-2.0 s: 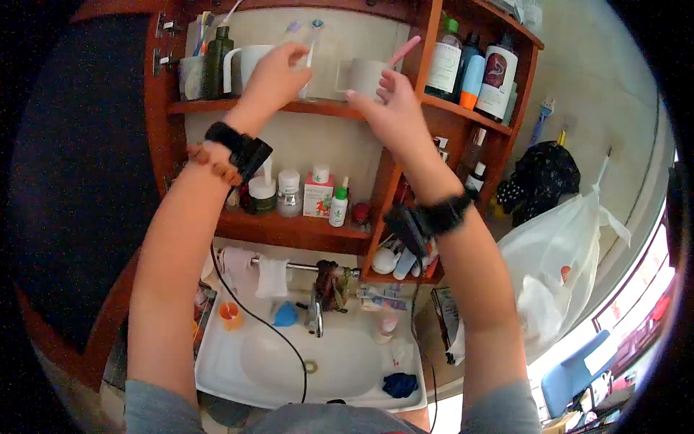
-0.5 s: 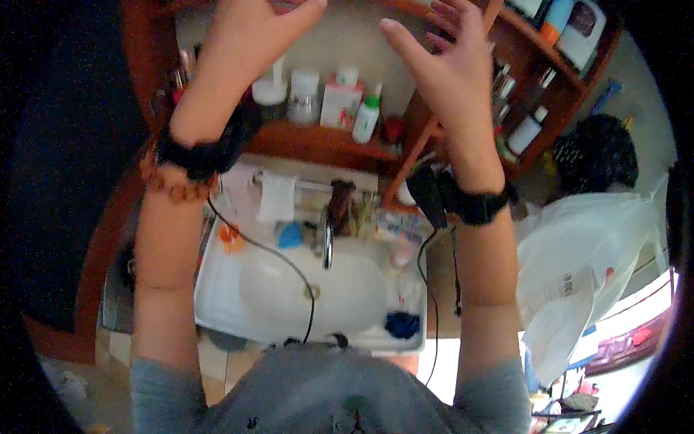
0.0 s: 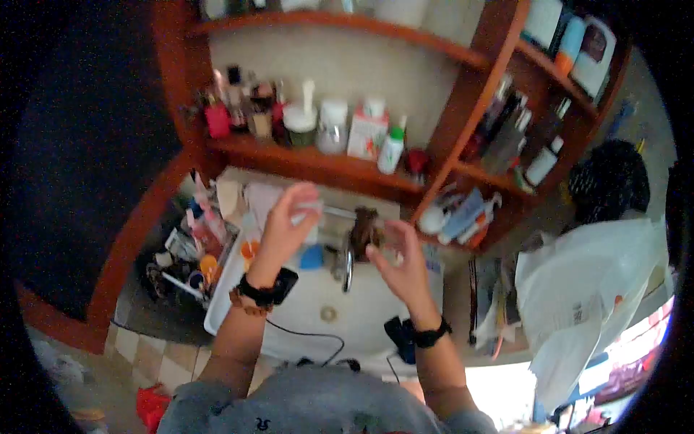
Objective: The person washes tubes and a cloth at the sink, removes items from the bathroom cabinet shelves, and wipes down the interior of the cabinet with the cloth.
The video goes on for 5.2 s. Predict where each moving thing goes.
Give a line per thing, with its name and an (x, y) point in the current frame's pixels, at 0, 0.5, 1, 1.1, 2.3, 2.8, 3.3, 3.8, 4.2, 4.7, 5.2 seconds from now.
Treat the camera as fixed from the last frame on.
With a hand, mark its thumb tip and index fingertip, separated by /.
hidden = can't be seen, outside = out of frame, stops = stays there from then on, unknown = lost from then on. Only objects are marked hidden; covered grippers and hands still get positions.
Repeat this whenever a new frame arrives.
grey mug: (399, 11) (399, 11) (399, 11) (401, 4) (326, 320) (248, 319) (234, 305) stops
pink toothbrush: outside outside outside outside (343, 321) (260, 314) (244, 301) stops
left hand: (317, 213)/(312, 186) (304, 234)/(290, 197) (293, 192)/(275, 140) (281, 185)/(265, 133) (298, 331)/(302, 324) (238, 336)/(241, 332) (226, 319)/(227, 319) (209, 304)/(206, 298) (243, 250)/(246, 231) outside outside
right hand: (370, 249)/(390, 224) (354, 250)/(363, 210) outside outside (313, 340)/(331, 304) (246, 337)/(248, 307) (234, 321)/(236, 299) (254, 322)/(260, 310) (291, 156)/(293, 106) outside outside

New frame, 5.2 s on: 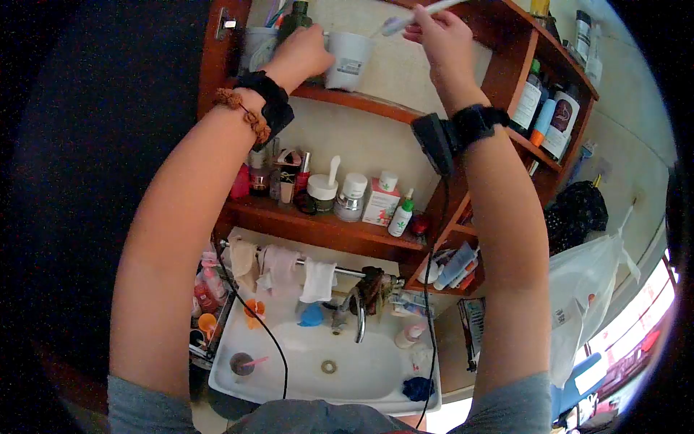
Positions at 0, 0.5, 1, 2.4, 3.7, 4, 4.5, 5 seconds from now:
white mug with label: (347, 60) (353, 61) (352, 75) (244, 329) (228, 316) (242, 326) (249, 325) (250, 327)
white toothbrush with blue head: (423, 13) (388, 20) hidden (235, 340) (214, 319) (229, 325) (237, 320) (244, 317)
left hand: (324, 54)/(316, 35) (335, 43)/(325, 38) (349, 34)/(333, 44) (236, 348)/(235, 346) (215, 331)/(216, 327) (225, 334)/(226, 330) (235, 328)/(234, 324) (235, 323)/(236, 319)
right hand: (413, 11)/(415, 12) (392, 6)/(399, 12) (354, 18)/(373, 27) (247, 346)/(249, 318) (270, 325)/(273, 317) (269, 316)/(268, 304) (263, 303)/(267, 299) (268, 315)/(269, 309)

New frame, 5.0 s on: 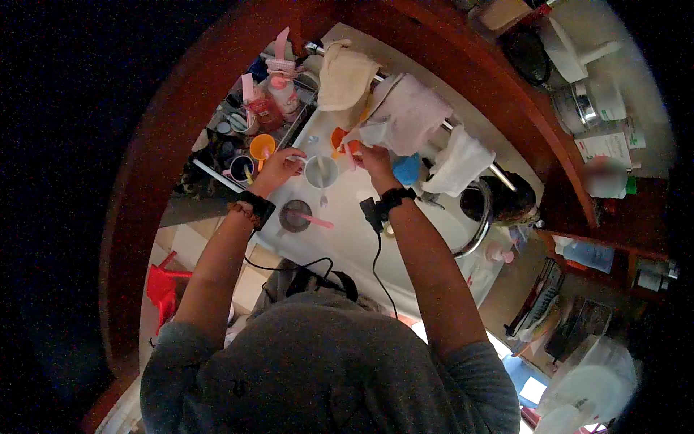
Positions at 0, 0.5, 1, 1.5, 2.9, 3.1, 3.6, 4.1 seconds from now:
dark green bottle: hidden hidden hidden hidden (431, 286) (446, 302) (481, 297) (482, 290)
left hand: (302, 164)/(305, 158) (279, 181)/(279, 167) (401, 324)/(411, 303) unknown
right hand: (350, 153)/(353, 144) (373, 210)/(373, 197) (551, 398)/(588, 376) unknown

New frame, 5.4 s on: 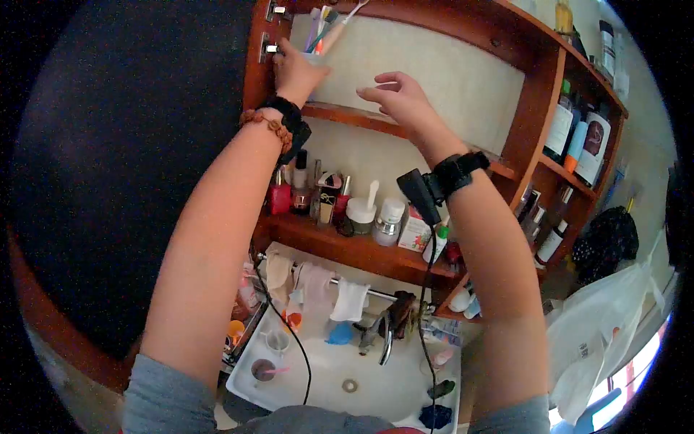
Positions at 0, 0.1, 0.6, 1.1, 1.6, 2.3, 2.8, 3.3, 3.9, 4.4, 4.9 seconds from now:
clear cup of toothbrushes: (307, 69) (307, 68) (326, 68) (288, 217) (270, 363) (203, 325) (209, 315) (213, 315) (215, 319) (220, 323) (220, 323)
left hand: (325, 69)/(285, 42) (326, 69)/(289, 41) (335, 57)/(312, 42) (315, 279)/(286, 217) (285, 378)/(264, 361) (215, 335)/(202, 321) (215, 321)/(206, 313) (220, 327)/(214, 315) (217, 333)/(214, 321) (223, 331)/(219, 325) (322, 331)/(322, 309)
right hand: (359, 92)/(379, 81) (358, 93)/(375, 83) (376, 85)/(387, 73) (324, 236)/(321, 202) (287, 354)/(291, 339) (283, 364)/(284, 345) (319, 364)/(321, 348) (320, 367)/(323, 352) (326, 372)/(328, 357) (385, 372)/(387, 366) (428, 399)/(441, 388)

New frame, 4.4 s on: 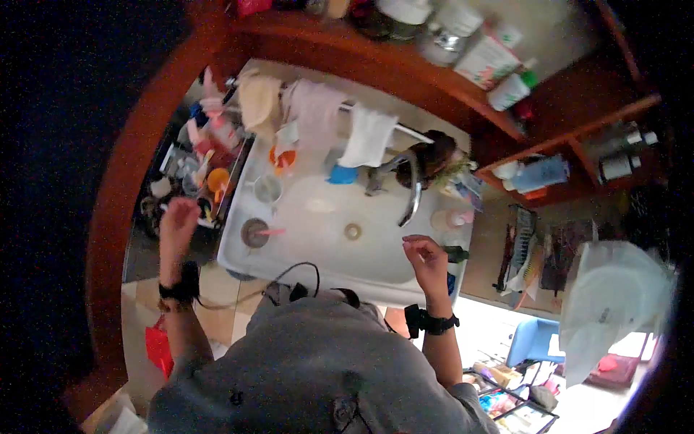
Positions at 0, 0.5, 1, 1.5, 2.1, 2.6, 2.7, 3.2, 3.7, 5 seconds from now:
dark blue cloth: (440, 283) (440, 283) (440, 283) (440, 283) (434, 284) (431, 289) (455, 295) hidden hidden hidden
left hand: (196, 205)/(190, 199) (365, 321)/(370, 276) unknown
right hand: (406, 245)/(410, 236) (439, 270)/(454, 258) unknown

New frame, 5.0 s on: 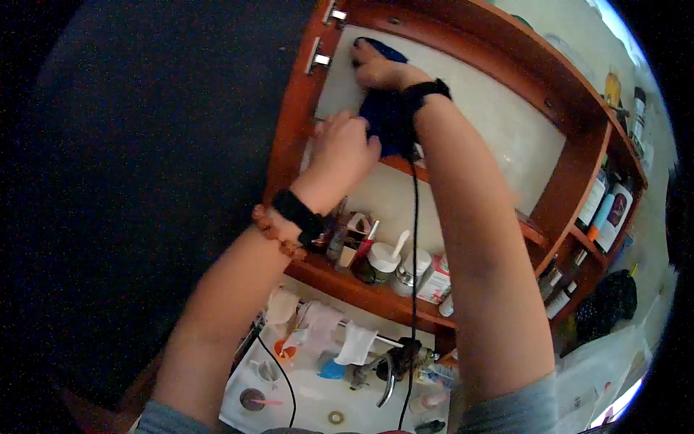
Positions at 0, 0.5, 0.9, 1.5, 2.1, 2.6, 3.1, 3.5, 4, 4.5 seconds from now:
dark blue cloth: (387, 103) (435, 109) (532, 161) (488, 143) (385, 105) (372, 112) (359, 114) (414, 113) (433, 131) (518, 188)
left hand: (366, 139)/(364, 126) (403, 152)/(404, 137) (488, 182)/(489, 177) (445, 172)/(449, 160) (384, 151)/(385, 135) (380, 156)/(388, 134) (346, 148)/(351, 119) (385, 158)/(383, 137) (437, 181)/(439, 158) (487, 211)/(491, 188)
right hand: (355, 75)/(349, 54) (426, 102)/(417, 63) (522, 142)/(532, 110) (486, 129)/(476, 95) (374, 87)/(348, 66) (374, 117)/(347, 104) (354, 119)/(340, 107) (421, 102)/(397, 76) (432, 142)/(400, 127) (510, 187)/(484, 169)

